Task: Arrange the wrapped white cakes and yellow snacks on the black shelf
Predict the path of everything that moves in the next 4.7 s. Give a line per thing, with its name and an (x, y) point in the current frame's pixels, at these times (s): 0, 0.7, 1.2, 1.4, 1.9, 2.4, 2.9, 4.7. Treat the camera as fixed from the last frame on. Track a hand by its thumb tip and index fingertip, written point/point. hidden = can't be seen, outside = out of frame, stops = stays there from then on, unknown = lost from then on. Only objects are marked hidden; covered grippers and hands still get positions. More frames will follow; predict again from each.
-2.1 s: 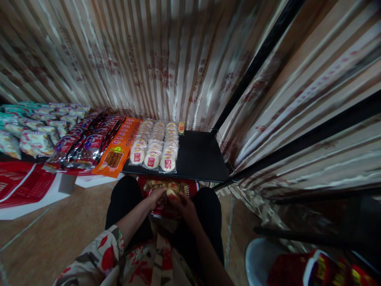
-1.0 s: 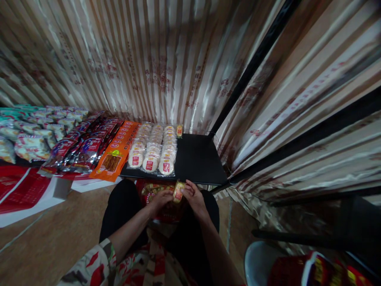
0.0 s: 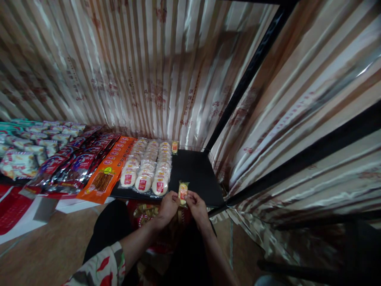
small yellow wrapped snack: (183, 194) (184, 184) (185, 176) (185, 174) (186, 168) (186, 163) (185, 160) (183, 146)
left hand: (177, 200)/(179, 199) (181, 191)/(183, 190) (185, 184)/(185, 182) (186, 181)/(186, 180) (186, 175)/(187, 174) (186, 169)/(186, 170) (186, 165)/(186, 165) (183, 154)/(184, 152)
right hand: (184, 196)/(185, 193) (185, 188)/(185, 184) (187, 182)/(187, 178) (187, 180)/(187, 176) (187, 174)/(186, 171) (186, 168)/(186, 165) (186, 164)/(186, 162) (185, 150)/(185, 148)

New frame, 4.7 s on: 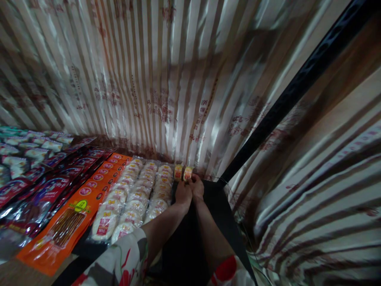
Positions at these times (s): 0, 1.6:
left hand: (187, 186)/(189, 182) (190, 210)/(191, 209)
right hand: (190, 179)/(190, 175) (191, 203)/(190, 197)

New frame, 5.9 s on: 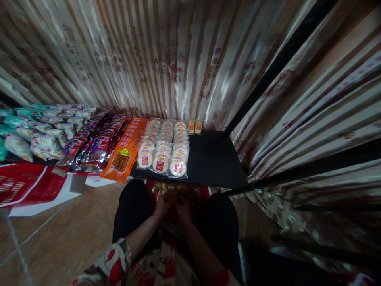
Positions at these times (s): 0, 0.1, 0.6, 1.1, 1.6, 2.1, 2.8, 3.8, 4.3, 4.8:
small yellow wrapped snack: hidden hidden (180, 201) (188, 200) (193, 195) (204, 181) (210, 159) (212, 138) (211, 132) (209, 129)
left hand: (171, 200)/(170, 200) (173, 201)/(172, 200) (176, 204)/(177, 203) (184, 210)/(183, 206) (189, 204)/(189, 203) (195, 185)/(200, 185) (207, 166)/(209, 164) (210, 143)/(210, 143) (210, 138)/(211, 138) unknown

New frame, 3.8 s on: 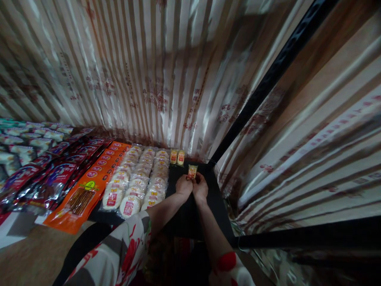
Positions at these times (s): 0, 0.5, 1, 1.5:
small yellow wrapped snack: (192, 172) (192, 165) (191, 160) (190, 158)
right hand: (194, 178)/(195, 173) (193, 170)/(194, 166) (192, 165)/(193, 160) (192, 163)/(191, 160)

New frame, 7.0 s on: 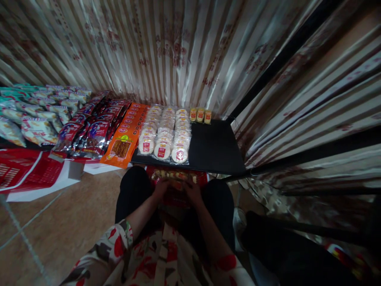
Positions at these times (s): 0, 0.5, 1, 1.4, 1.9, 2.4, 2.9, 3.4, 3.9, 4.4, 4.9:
small yellow wrapped snack: (176, 185) (178, 188) (181, 190) (193, 186) (201, 172) (212, 156) (212, 149) (211, 144) (211, 139) (211, 134) (213, 130)
left hand: (172, 183)/(173, 181) (173, 183)/(174, 181) (176, 187)/(179, 184) (186, 188)/(188, 180) (193, 180)/(199, 174) (207, 162)/(210, 159) (211, 153)/(212, 151) (206, 144)/(210, 144) (204, 135)/(208, 139) (204, 131)/(207, 134) (205, 127)/(208, 130)
right hand: (184, 183)/(182, 181) (183, 190)/(180, 186) (179, 197)/(176, 189) (194, 191)/(192, 183) (201, 175)/(200, 169) (212, 161)/(212, 156) (212, 155)/(213, 149) (211, 149)/(211, 144) (212, 144)/(211, 139) (212, 140)/(212, 135) (213, 136)/(213, 132)

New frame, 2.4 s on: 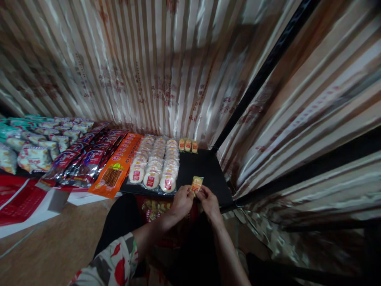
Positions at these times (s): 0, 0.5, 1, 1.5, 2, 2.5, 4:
small yellow wrapped snack: (196, 186) (197, 178) (196, 173) (196, 168) (196, 164) (198, 160) (198, 153)
left hand: (191, 192)/(194, 188) (195, 182)/(196, 180) (191, 173)/(195, 173) (189, 165)/(193, 168) (189, 160)/(193, 163) (190, 157)/(193, 160) (193, 151)/(198, 154)
right hand: (195, 191)/(197, 186) (197, 184)/(198, 178) (196, 178)/(197, 173) (197, 173)/(197, 168) (197, 169)/(198, 164) (198, 165)/(199, 161) (199, 157)/(200, 155)

